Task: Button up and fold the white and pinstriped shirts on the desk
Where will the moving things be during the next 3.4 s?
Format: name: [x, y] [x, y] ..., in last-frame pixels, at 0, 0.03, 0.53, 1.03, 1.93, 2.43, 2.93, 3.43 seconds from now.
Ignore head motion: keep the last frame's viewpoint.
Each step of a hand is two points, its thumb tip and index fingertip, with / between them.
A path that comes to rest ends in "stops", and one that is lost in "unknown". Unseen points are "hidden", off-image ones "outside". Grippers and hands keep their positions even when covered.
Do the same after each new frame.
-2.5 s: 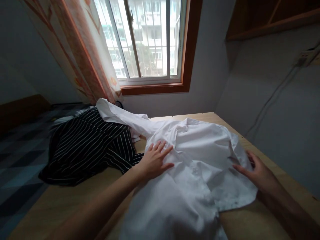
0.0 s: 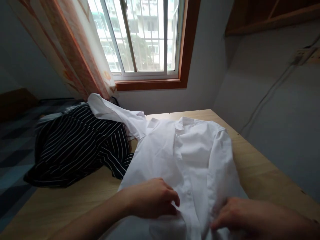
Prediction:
white button-up shirt: [182, 170] [183, 169] [182, 163] [180, 157] [181, 158] [181, 156] stops
left hand: [177, 209]/[179, 208] [177, 206]/[179, 204] [166, 160]/[167, 146] [163, 157]/[161, 144] unknown

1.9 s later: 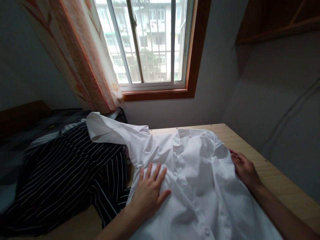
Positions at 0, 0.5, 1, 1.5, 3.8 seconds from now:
white button-up shirt: [193, 187] [192, 187] [192, 186] [192, 187] [181, 194]

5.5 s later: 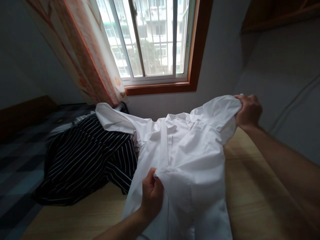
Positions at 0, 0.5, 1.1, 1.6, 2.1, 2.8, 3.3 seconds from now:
right hand: [237, 104]/[234, 97] [234, 139]/[226, 137] [238, 134]/[233, 132] [188, 164]/[187, 149] [209, 205]/[211, 172] [234, 238]/outside [245, 224]/[236, 209]

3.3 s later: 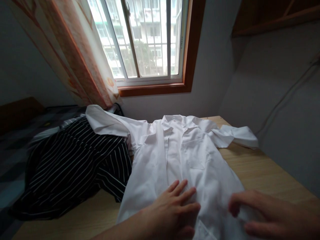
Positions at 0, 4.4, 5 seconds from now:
white button-up shirt: [176, 169] [183, 162] [182, 165]
left hand: [195, 239]/[201, 213] [176, 118]/[176, 120] [175, 118]/[175, 121]
right hand: [242, 226]/[233, 211] [291, 111]/[295, 107] [221, 132]/[222, 131]

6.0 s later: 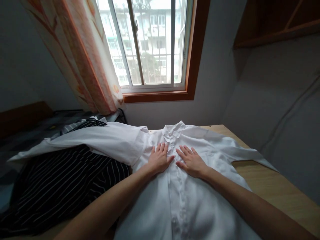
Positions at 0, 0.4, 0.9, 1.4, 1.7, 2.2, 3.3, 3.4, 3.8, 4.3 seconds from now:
white button-up shirt: [178, 181] [176, 180] [175, 177] [173, 175] [176, 174] [176, 171] [173, 174] stops
left hand: [173, 156]/[168, 145] [168, 156]/[163, 146] [154, 136]/[152, 131] [154, 132]/[152, 133] [151, 133]/[152, 133] [163, 132]/[164, 134] [170, 144]/[166, 135] [167, 141]/[167, 136] [175, 147]/[171, 143] [167, 140]/[168, 141]
right hand: [175, 163]/[175, 150] [181, 166]/[181, 154] [181, 135]/[176, 126] [178, 137]/[175, 136] [186, 136]/[183, 136] [184, 132]/[179, 127] [173, 142]/[175, 134] [172, 144]/[173, 136] [176, 133]/[175, 133] [170, 137]/[172, 135]

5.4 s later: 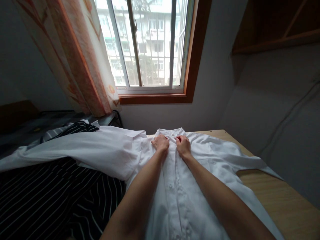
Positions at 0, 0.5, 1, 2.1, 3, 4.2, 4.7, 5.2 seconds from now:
left hand: [167, 138]/[167, 140] [168, 137]/[168, 139] [168, 138]/[169, 139] [170, 140]/[172, 139] [170, 138]/[171, 139] [170, 138]/[171, 140] stops

